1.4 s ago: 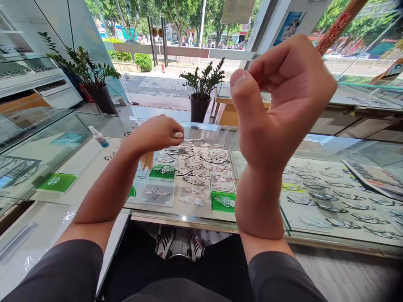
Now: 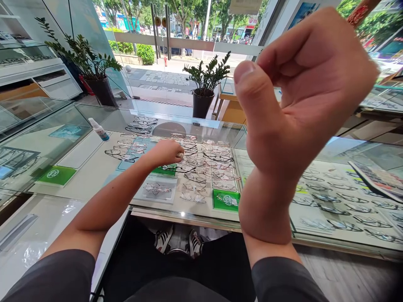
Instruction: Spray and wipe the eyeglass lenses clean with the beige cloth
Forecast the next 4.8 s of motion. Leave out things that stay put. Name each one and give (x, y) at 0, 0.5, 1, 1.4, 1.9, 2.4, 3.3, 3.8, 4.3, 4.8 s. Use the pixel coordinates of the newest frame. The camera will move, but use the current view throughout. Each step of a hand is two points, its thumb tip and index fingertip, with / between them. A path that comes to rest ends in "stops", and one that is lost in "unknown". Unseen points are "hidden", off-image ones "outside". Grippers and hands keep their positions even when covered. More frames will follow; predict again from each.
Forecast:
beige cloth: hidden hidden hidden hidden hidden (168, 132) (176, 138) (179, 143) stops
black-framed eyeglasses: hidden hidden hidden (187, 148) (188, 147) (182, 135) (197, 140) stops
left hand: (177, 157)/(175, 160) (164, 144)/(163, 145) (178, 149)/(177, 150) (180, 151)/(182, 151) (180, 150)/(183, 149) (184, 131)/(176, 131) (192, 139)/(186, 142) (196, 144)/(189, 146) stops
right hand: (241, 60)/(254, 96) (235, 65)/(252, 101) (232, 68)/(244, 102) (225, 65)/(225, 94) (222, 75)/(237, 105) (190, 126)/(194, 135) (196, 142)/(198, 150) (193, 145)/(196, 152) stops

